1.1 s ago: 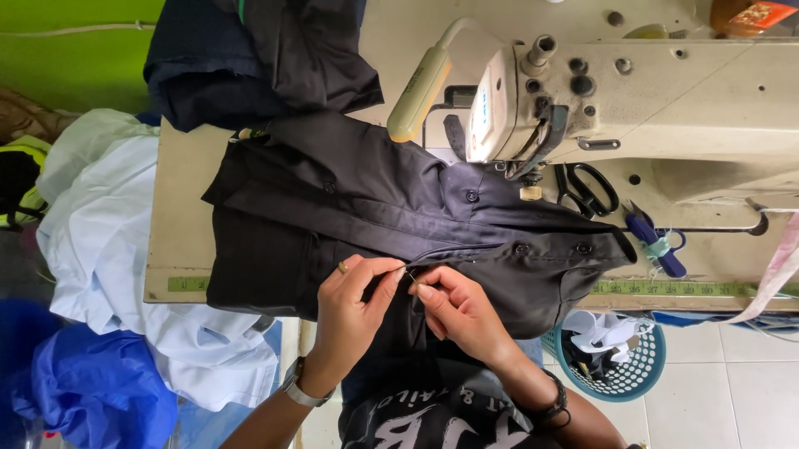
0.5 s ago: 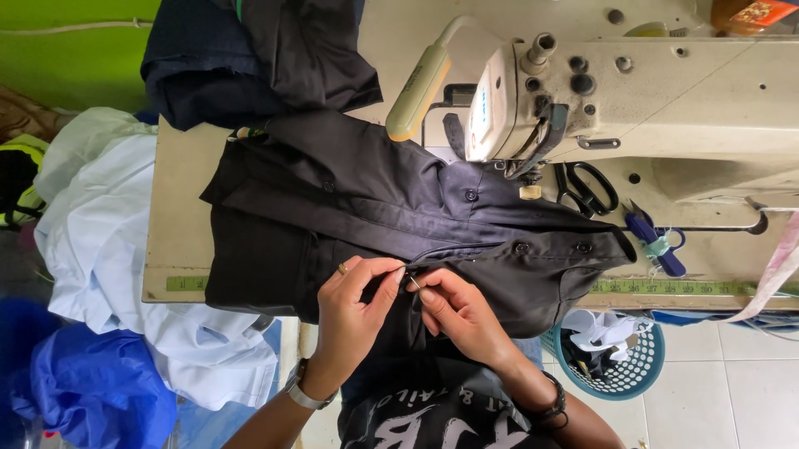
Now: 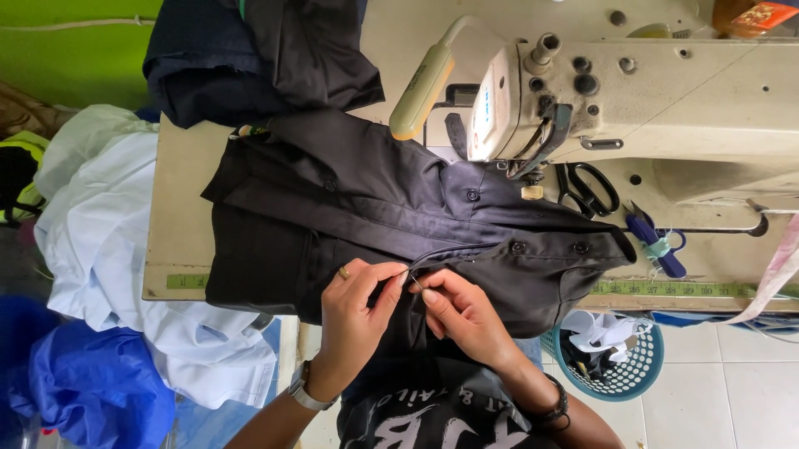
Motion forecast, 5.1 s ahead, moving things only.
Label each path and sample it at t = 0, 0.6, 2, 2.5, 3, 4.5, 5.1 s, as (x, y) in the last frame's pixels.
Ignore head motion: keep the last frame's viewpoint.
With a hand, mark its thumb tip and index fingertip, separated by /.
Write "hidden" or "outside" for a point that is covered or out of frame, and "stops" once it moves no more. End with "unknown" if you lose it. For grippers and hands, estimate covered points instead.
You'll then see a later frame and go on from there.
sewing needle with thread: (416, 281) (421, 285) (415, 308) (538, 220) (560, 213) (444, 292) hidden
left hand: (401, 276)/(403, 272) (405, 279)/(407, 272) (394, 287)/(405, 296) (410, 282)/(415, 287) (420, 282)/(420, 279) (428, 305)/(436, 303) (445, 312)/(451, 305)
right hand: (427, 295)/(414, 293) (431, 292)/(421, 295) (441, 288)/(437, 280) (544, 223)/(530, 224) (554, 222)/(540, 221) (463, 280)/(451, 291) (460, 298)/(453, 313)

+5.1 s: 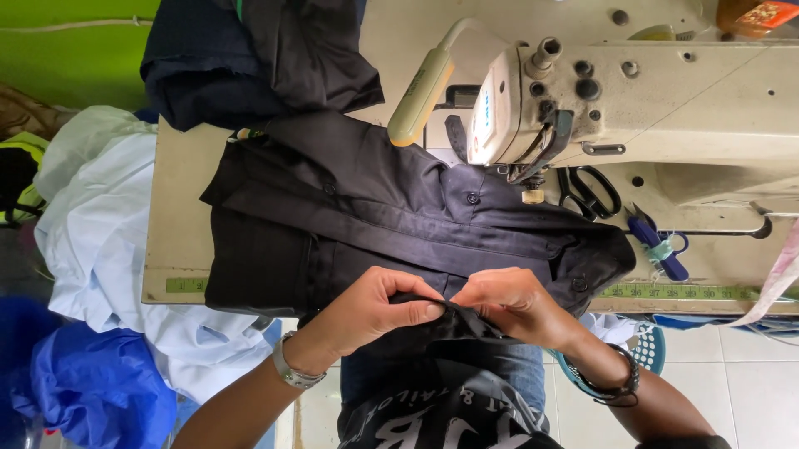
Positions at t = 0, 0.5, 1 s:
left hand: (446, 315)/(452, 308) (444, 285)/(442, 283) (426, 259)/(426, 255)
right hand: (461, 300)/(454, 316) (451, 292)/(442, 284) (552, 249)/(532, 249)

